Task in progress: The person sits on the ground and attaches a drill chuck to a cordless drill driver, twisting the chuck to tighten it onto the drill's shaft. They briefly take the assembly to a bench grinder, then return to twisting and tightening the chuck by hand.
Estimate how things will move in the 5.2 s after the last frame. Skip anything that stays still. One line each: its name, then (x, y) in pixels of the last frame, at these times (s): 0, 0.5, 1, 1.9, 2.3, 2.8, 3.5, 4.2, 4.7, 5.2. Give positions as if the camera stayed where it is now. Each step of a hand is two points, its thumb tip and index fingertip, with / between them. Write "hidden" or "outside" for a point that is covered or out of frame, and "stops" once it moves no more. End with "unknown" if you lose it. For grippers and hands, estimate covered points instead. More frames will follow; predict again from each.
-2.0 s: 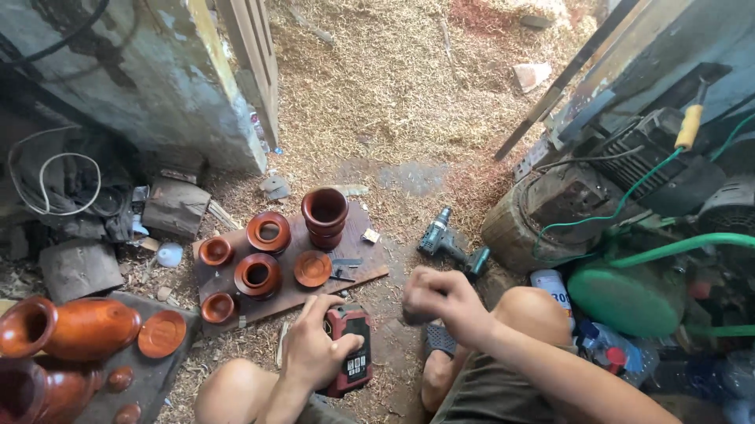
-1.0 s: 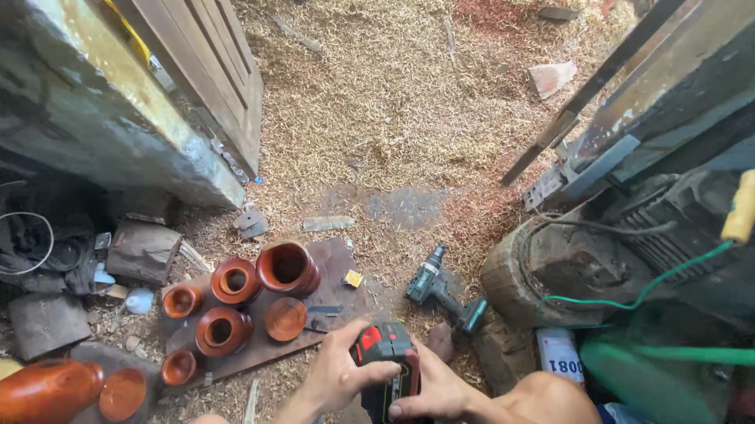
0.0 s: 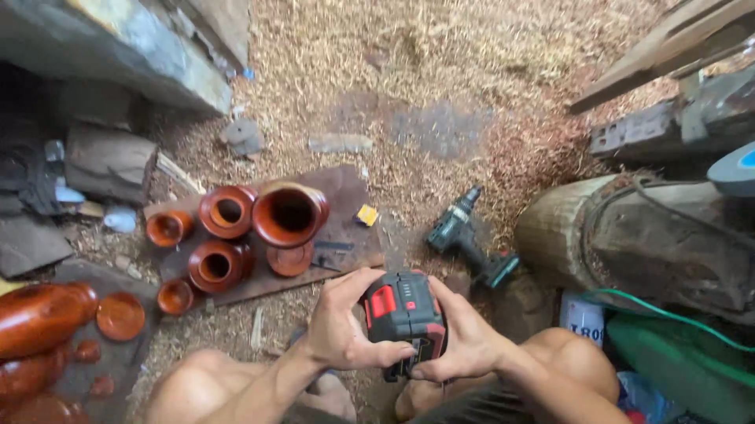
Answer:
black and red battery pack: (403, 318) (404, 317) (381, 285) (379, 242) (378, 227) stops
metal drill chuck with bit: hidden hidden hidden (555, 265) (665, 211) outside outside outside outside outside
left hand: (407, 350)/(397, 282) (405, 347)/(394, 274) (410, 314)/(408, 253) (473, 250)/(484, 238) (666, 241)/(678, 164) outside outside outside outside outside
right hand: (416, 373)/(399, 286) (413, 368)/(399, 283) (396, 339)/(412, 274) (664, 383)/(737, 384) outside outside outside outside outside outside

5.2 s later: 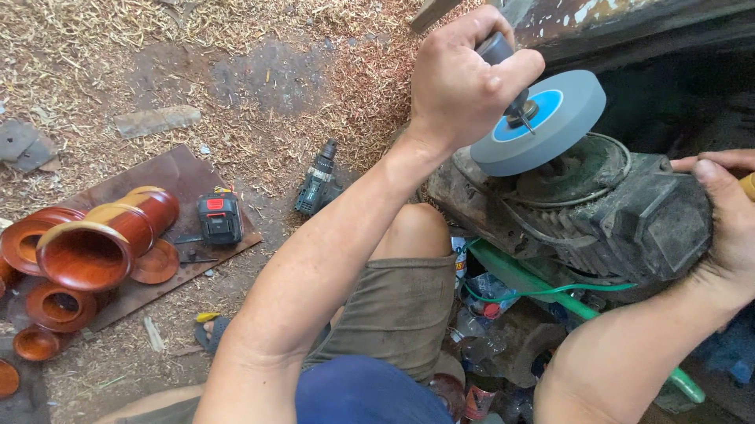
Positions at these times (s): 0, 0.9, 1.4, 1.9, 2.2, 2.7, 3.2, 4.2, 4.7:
metal drill chuck with bit: (505, 73) (502, 74) (497, 79) (498, 80) (495, 81) (486, 74) (495, 79) (492, 75) (494, 80)
left hand: (530, 57)/(504, 61) (528, 59)/(502, 60) (522, 65)/(497, 64) (519, 66)/(496, 63) (519, 68)/(498, 69) (510, 59)/(498, 69) (517, 69)/(504, 72) stops
right hand: (696, 169)/(706, 165) (699, 172)/(705, 170) (685, 169)/(706, 175) (688, 170)/(708, 170) (686, 172)/(707, 173) (681, 170)/(691, 166) (679, 165)/(689, 167) (683, 165)/(695, 165) (672, 163)/(685, 168)

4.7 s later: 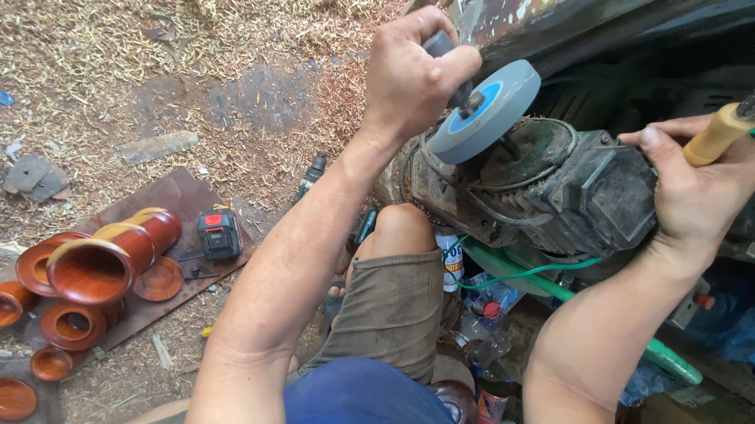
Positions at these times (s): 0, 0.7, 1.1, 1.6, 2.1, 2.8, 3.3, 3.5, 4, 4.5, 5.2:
metal drill chuck with bit: (449, 68) (355, 202) (305, 356) outside outside outside outside outside outside (223, 399) (245, 405)
left hand: (466, 52)/(452, 60) (336, 153)/(360, 159) (248, 346)/(284, 325) outside outside outside outside outside outside (237, 398)/(219, 386) (260, 415)/(224, 409)
right hand: (646, 136)/(660, 139) (645, 223)/(680, 215) (643, 246)/(675, 227) (649, 296)/(711, 288) outside outside outside outside outside (258, 411)/(245, 363) outside/(250, 381)

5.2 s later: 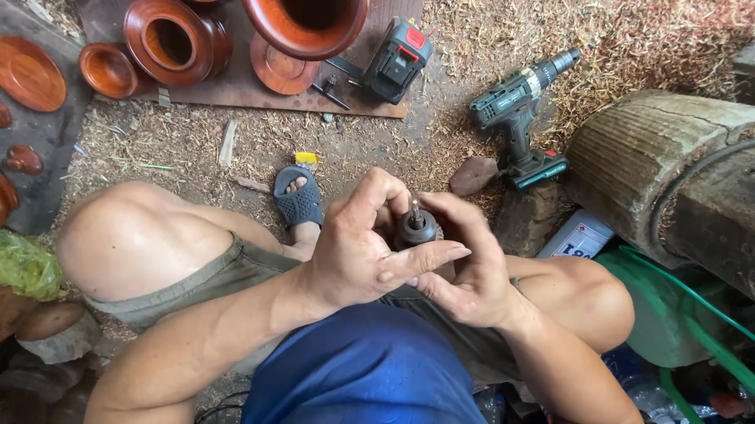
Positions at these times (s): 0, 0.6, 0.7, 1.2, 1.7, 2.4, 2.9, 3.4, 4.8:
black and red battery pack: (398, 60) (398, 60) (398, 60) (398, 60) (403, 52) (347, 359) outside outside outside
metal drill chuck with bit: (416, 228) (438, 259) (438, 260) (476, 210) (599, 207) (477, 382) outside (338, 411) outside
left hand: (453, 253)/(398, 215) (467, 283)/(425, 240) (457, 286)/(425, 241) (405, 168)/(397, 158) (419, 71)/(398, 13) (335, 369)/(393, 279) outside/(275, 384) outside/(295, 370) outside/(354, 405)
right hand: (411, 282)/(429, 206) (430, 275)/(458, 229) (429, 281)/(458, 230) (480, 250)/(485, 191) (629, 237)/(607, 184) (466, 407)/(468, 330) outside/(311, 398) outside/(326, 388) outside/(412, 423)

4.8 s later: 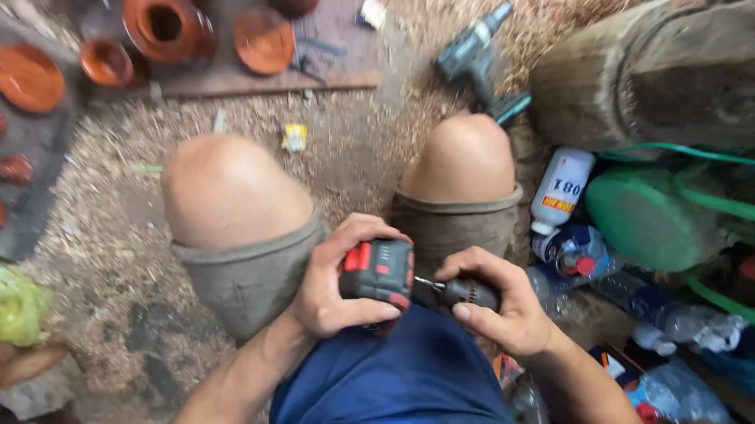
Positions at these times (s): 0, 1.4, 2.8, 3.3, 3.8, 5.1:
black and red battery pack: (377, 278) (382, 231) (369, 223) (372, 224) (368, 224) (366, 219)
metal drill chuck with bit: (468, 294) (447, 288) (456, 278) stops
left hand: (387, 308)/(392, 232) (401, 266)/(382, 200) (400, 258)/(382, 193) (401, 262)/(386, 195) (397, 266)/(383, 202) (392, 259)/(380, 199)
right hand: (458, 311)/(446, 278) (440, 313)/(445, 269) (454, 298)/(446, 267) (445, 305)/(447, 257) (446, 300)/(440, 264) (500, 279)/(469, 274)

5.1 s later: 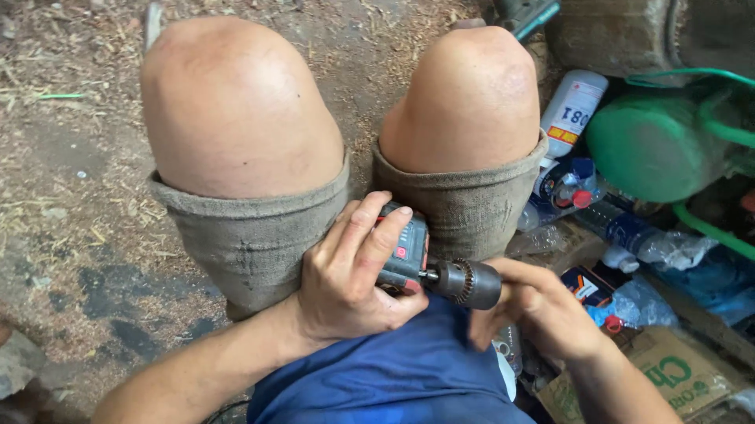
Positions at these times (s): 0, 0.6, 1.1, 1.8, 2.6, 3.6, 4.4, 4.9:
right hand: (532, 295)/(479, 271) (462, 303)/(491, 269) (527, 291)/(472, 295) (465, 315)/(498, 275) (513, 306)/(461, 303) (510, 309)/(466, 287) (501, 308)/(469, 283) (450, 309)/(484, 310)

